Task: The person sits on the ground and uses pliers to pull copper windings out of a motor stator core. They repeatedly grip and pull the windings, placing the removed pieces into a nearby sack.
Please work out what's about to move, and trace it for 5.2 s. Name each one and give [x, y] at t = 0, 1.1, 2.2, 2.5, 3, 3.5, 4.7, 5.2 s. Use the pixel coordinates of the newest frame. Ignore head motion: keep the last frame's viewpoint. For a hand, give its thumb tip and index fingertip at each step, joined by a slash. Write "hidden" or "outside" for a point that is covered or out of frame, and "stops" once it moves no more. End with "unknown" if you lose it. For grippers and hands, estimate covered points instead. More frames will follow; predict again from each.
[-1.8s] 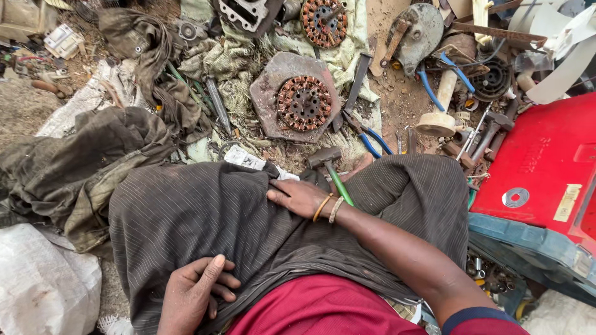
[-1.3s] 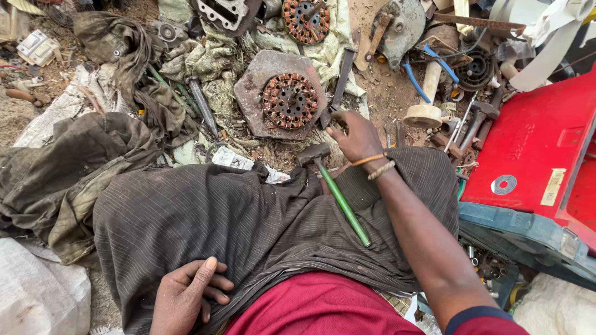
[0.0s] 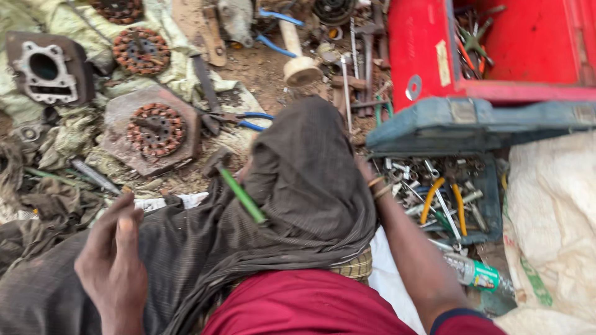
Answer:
round copper-wound motor stator: [156, 129] [156, 129] [156, 129] [156, 129] [156, 129] [143, 136] [146, 144] [151, 147]
blue-handled screwdriver: hidden [310, 133] [301, 125] [308, 93] [190, 47] [194, 118] [205, 98] [194, 127]
left hand: [129, 215]/[134, 206] [198, 224]/[199, 216] [169, 227]/[171, 223] [142, 187]/[134, 187] [112, 180]/[98, 174] [173, 161]/[116, 125] [160, 161]/[121, 131] [189, 165]/[127, 129]
right hand: [340, 147]/[346, 137] [338, 227]/[338, 217] [310, 153]/[314, 143] [340, 117]/[346, 107] [207, 56]/[208, 42] [207, 121]/[213, 115] [215, 107]/[215, 97] [205, 131]/[206, 124]

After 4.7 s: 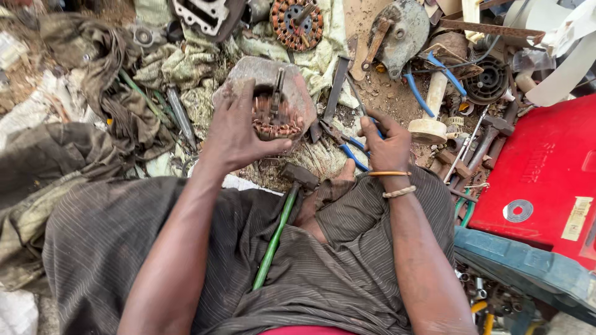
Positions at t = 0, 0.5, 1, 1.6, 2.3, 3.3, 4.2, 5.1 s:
blue-handled screwdriver: [367, 114] [339, 135] [334, 142] [332, 146] [328, 158] hidden [318, 170] [318, 176]
left hand: [289, 149]/[257, 90] [292, 157]/[262, 89] [289, 163]/[259, 87] [285, 161]/[259, 90] [287, 163]/[260, 88] [292, 157]/[264, 86] [296, 157]/[263, 86] [294, 148]/[254, 86]
right hand: [362, 124]/[364, 112] [337, 140]/[336, 131] [335, 149]/[335, 138] [331, 147]/[327, 143] [327, 164]/[330, 156] [313, 126]/[328, 129] [318, 175]/[321, 164] [317, 176]/[323, 165]

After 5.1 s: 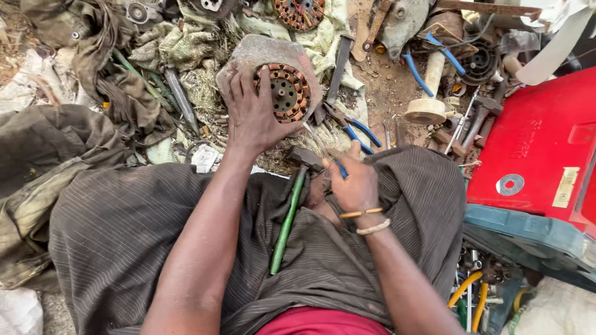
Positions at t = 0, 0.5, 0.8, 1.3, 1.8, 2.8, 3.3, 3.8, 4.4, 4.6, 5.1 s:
blue-handled screwdriver: [332, 158] [324, 150] [324, 124] [332, 151] [325, 157] [332, 162] [323, 147] [336, 119] [327, 161] [321, 158] [332, 124]
left hand: [301, 132]/[260, 68] [299, 131]/[269, 68] [299, 127]/[269, 65] [304, 138]/[278, 70] [299, 135]/[275, 68] [306, 135]/[280, 65] [302, 135]/[279, 64] [299, 139]/[277, 63] [301, 141]/[280, 65] [297, 140]/[277, 65] [298, 138]/[288, 60]
right hand: [327, 159]/[332, 149] [314, 150]/[314, 139] [327, 135]/[329, 134] [325, 157]/[326, 139] [318, 161]/[322, 142] [326, 166]/[328, 151] [319, 155]/[318, 138] [337, 123]/[339, 125] [318, 165]/[325, 154] [313, 158]/[320, 151] [328, 130]/[337, 124]

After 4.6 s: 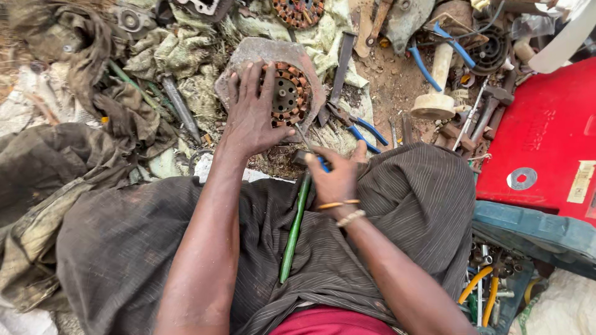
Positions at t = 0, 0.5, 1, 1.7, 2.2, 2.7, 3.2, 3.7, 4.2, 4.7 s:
round copper-wound motor stator: [280, 94] [281, 92] [281, 93] [279, 94] [288, 84] [287, 91] [285, 88] [288, 94] [282, 91] [283, 91]
blue-handled screwdriver: [318, 156] [327, 123] [320, 158] [279, 213] [218, 297] [326, 154] [318, 154] [325, 116] [324, 157] [321, 156]
left hand: [293, 140]/[268, 63] [293, 138]/[279, 57] [294, 136]/[276, 60] [296, 137]/[269, 61] [295, 132]/[277, 53] [296, 137]/[274, 55] [293, 138]/[270, 59] [294, 133]/[268, 62] stops
right hand: [310, 158]/[317, 150] [324, 129]/[333, 122] [314, 162]/[319, 148] [332, 169]/[337, 163] [302, 227]/[292, 216] [321, 160]/[326, 146] [313, 161]/[319, 148] [322, 123]/[329, 123] [319, 163]/[325, 149] [314, 159]/[320, 147]

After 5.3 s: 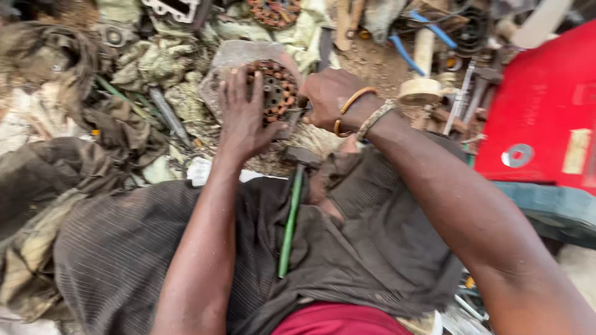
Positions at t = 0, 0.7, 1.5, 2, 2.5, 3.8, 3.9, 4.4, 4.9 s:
blue-handled screwdriver: [306, 109] [305, 142] [316, 142] [312, 159] [299, 144] [301, 145] [304, 133] [324, 148] [324, 147]
right hand: [313, 119]/[314, 110] [305, 134]/[307, 143] [308, 145]/[312, 133] [307, 159]/[309, 147] [294, 149]/[296, 135] [300, 145]/[299, 136] [308, 135]/[311, 136] [320, 149]/[322, 140] [320, 151]/[322, 137]

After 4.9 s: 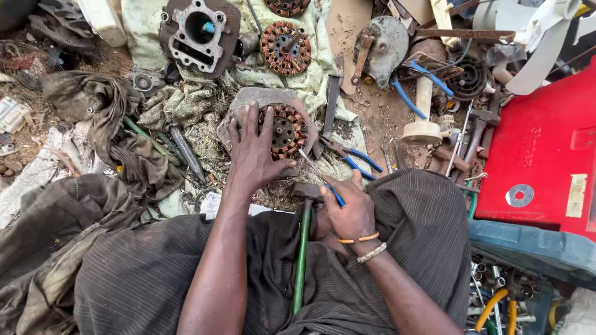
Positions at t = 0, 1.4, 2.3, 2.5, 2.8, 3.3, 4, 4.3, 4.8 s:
blue-handled screwdriver: [326, 184] [321, 159] [309, 173] [312, 169] [319, 161] [312, 159] [312, 147] [312, 171] [305, 176]
right hand: [322, 188]/[324, 174] [316, 159]/[317, 158] [311, 184]/[308, 164] [318, 155]/[325, 158] [316, 167]/[312, 153] [319, 169]/[320, 168] [328, 155]/[323, 157] [313, 181]/[311, 168] [305, 188]/[302, 167]

